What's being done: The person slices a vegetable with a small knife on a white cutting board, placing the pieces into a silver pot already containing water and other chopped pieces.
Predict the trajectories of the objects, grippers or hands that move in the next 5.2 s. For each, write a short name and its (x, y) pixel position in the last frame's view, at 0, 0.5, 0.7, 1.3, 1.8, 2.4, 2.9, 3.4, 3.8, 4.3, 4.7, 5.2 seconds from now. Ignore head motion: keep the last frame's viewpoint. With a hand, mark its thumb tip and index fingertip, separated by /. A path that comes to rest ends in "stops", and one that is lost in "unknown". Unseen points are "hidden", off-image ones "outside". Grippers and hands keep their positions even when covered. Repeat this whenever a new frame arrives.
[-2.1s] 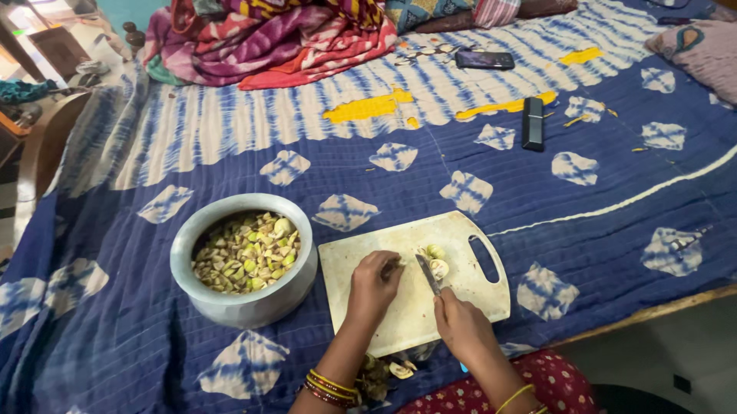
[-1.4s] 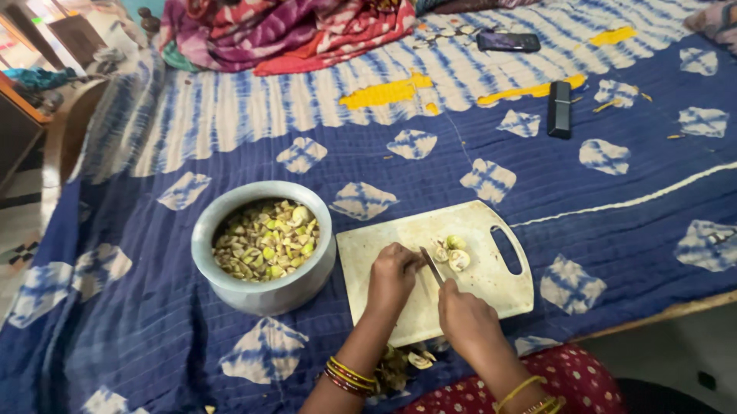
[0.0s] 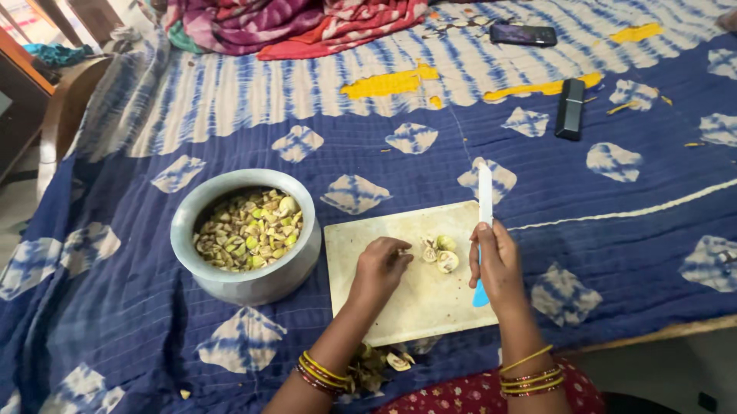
small knife with blue handle: (485, 228) (480, 229) (486, 226) (501, 222) (543, 222) (412, 274) (404, 275) (439, 283) (444, 267) (418, 278) (410, 280) (408, 283)
pale eggplant wedge: (428, 251) (428, 251) (428, 251) (432, 253) (390, 257) (388, 257) (387, 256) (388, 253) (398, 259) (396, 261) (385, 258) (397, 263)
left hand: (411, 258)/(407, 247) (279, 192)/(279, 187) (279, 193)/(277, 185) (434, 264)/(432, 256) (391, 261)/(396, 252) (390, 259)/(385, 254) (388, 258)/(385, 254) (383, 252)/(387, 242) (397, 267)/(394, 256) (391, 259)/(386, 253) (385, 257)/(382, 254) (383, 257)/(381, 257)
right hand: (485, 225)/(474, 241) (478, 227)/(471, 242) (482, 226)/(473, 242) (497, 220)/(482, 231) (540, 221)/(530, 226) (410, 280)/(420, 284) (411, 290)/(414, 288) (441, 290)/(449, 296) (443, 272)/(453, 282) (417, 285)/(426, 291) (407, 287)/(418, 292) (416, 301)/(417, 296)

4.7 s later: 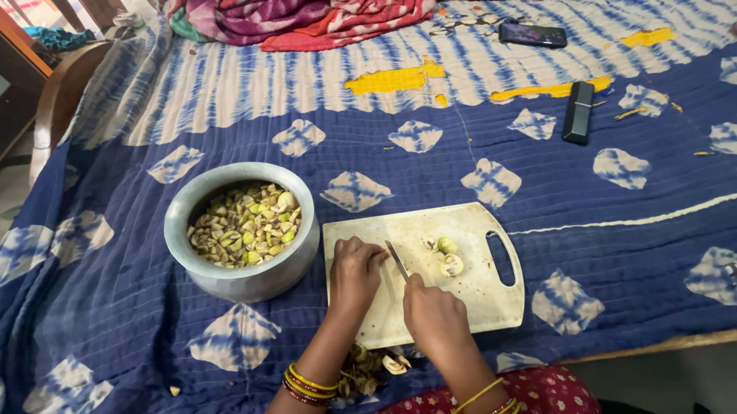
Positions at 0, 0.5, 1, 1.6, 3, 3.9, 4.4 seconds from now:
small knife with blue handle: (409, 281) (406, 283) (450, 267) (442, 266) (444, 260) (449, 258) (478, 241)
pale eggplant wedge: (383, 258) (396, 262) (406, 263) (422, 268) (416, 267) (363, 210) hidden
left hand: (383, 256)/(380, 253) (382, 256)/(379, 255) (408, 274)/(402, 247) (419, 282)/(428, 260) (413, 280)/(416, 271) (359, 229)/(359, 220) (301, 221)/(302, 207)
right hand: (405, 288)/(416, 293) (414, 302)/(415, 297) (447, 271)/(457, 279) (442, 271)/(450, 279) (442, 265)/(451, 275) (446, 264)/(455, 271) (475, 244)/(476, 251)

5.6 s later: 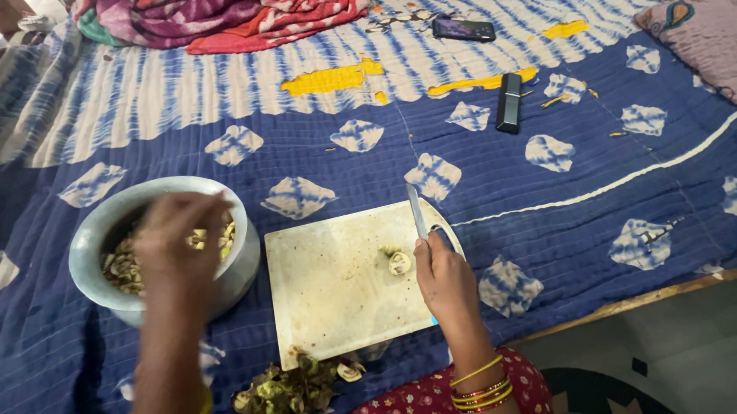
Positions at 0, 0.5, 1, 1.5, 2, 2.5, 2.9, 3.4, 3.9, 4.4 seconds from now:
small knife with blue handle: (424, 237) (438, 242) (422, 244) (364, 278) (357, 277) (376, 279) (365, 281) (354, 279) (368, 291) (354, 282)
green eggplant wedge: (389, 251) (398, 253) (371, 242) (339, 259) (344, 260) (325, 246) (337, 253) (339, 257) (347, 257) (340, 255)
left hand: (221, 211)/(226, 198) (395, 276)/(398, 257) (368, 250)/(378, 230) (341, 268)/(336, 258) (336, 266)/(338, 259) (334, 251)/(331, 241) (336, 263)/(333, 255) (337, 265)/(333, 260) (332, 261)/(331, 256) (331, 259)/(328, 255)
right hand: (419, 243)/(424, 249) (429, 239)/(438, 238) (415, 246)/(421, 245) (363, 282)/(373, 288) (366, 295)/(367, 289) (386, 294)/(388, 294) (363, 288)/(374, 295) (360, 293)/(362, 291) (375, 310)/(378, 307) (359, 298)/(363, 298)

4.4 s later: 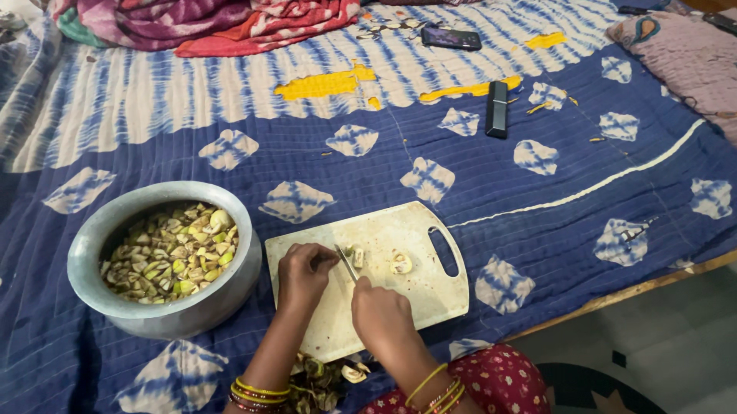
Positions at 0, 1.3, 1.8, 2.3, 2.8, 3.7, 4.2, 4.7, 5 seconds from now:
small knife with blue handle: (357, 281) (395, 262) (401, 258) (396, 263) (364, 275) (370, 280) (352, 270) (388, 281) (408, 256)
green eggplant wedge: (344, 254) (356, 263) (356, 263) (356, 260) (342, 251) (342, 256) (342, 255) (356, 258) (364, 251)
left hand: (334, 259)/(331, 255) (319, 259)/(319, 249) (247, 228)/(243, 215) (355, 267)/(355, 256) (338, 253)/(337, 246) (340, 258)/(336, 251) (334, 260)/(334, 254) (338, 256)/(340, 239) (367, 260)/(366, 248)
right hand: (362, 296)/(366, 296) (392, 265)/(398, 269) (399, 263)/(404, 276) (391, 269)/(395, 265) (364, 287)/(364, 257) (372, 295)/(372, 265) (354, 286)/(354, 251) (388, 289)/(379, 263) (398, 260)/(400, 235)

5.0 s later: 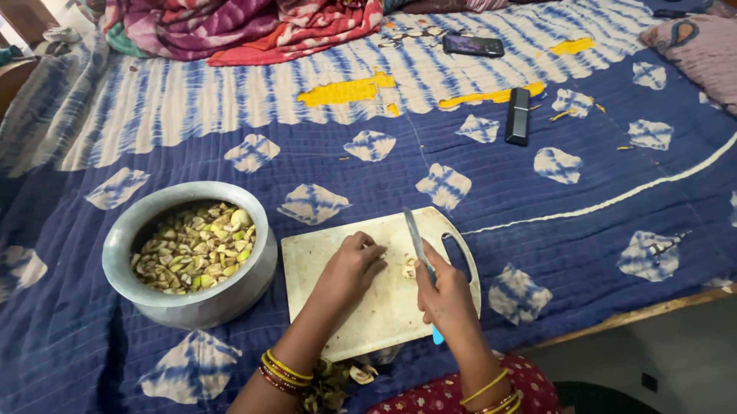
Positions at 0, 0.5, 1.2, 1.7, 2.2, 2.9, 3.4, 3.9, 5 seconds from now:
small knife with blue handle: (424, 262) (451, 251) (460, 249) (402, 276) (387, 286) (382, 304) (389, 286) (376, 286) (381, 287)
green eggplant wedge: (380, 255) (204, 197) hidden hidden hidden hidden hidden hidden hidden
round eggplant piece: (410, 269) (410, 269) (418, 275) (363, 260) (365, 266) (362, 270) (363, 265) (371, 264) (364, 263)
left hand: (383, 264)/(382, 252) (205, 208)/(203, 192) (422, 290)/(421, 269) (368, 268)/(361, 254) (367, 276)/(360, 265) (356, 258)/(358, 245) (362, 273)/(358, 261) stops
right hand: (413, 266)/(416, 240) (444, 248)/(450, 225) (452, 244)/(451, 226) (399, 281)/(393, 283) (385, 292)/(395, 294) (393, 327)/(393, 318) (387, 294)/(397, 296) (383, 305)/(383, 294) (382, 299)/(388, 297)

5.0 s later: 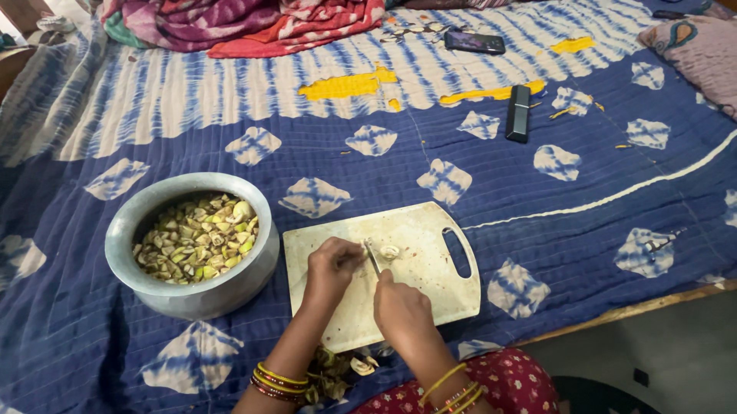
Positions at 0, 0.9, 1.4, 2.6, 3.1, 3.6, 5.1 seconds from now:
small knife with blue handle: (380, 277) (392, 274) (377, 276) (411, 261) (422, 250) (421, 249) (393, 272)
large pale green eggplant piece: (241, 210) (241, 210) (241, 210) (241, 210) (241, 210) hidden (361, 249)
left hand: (359, 258)/(359, 250) (361, 259)/(363, 241) (359, 258)/(355, 246) (361, 255)/(357, 242) (289, 239)/(288, 225) (262, 233)/(255, 225) (367, 259)/(362, 246)
right hand: (382, 288)/(388, 287) (392, 283)/(400, 285) (376, 284)/(384, 286) (408, 266)/(408, 275) (414, 256)/(410, 253) (413, 256)/(412, 258) (389, 278)/(392, 249)

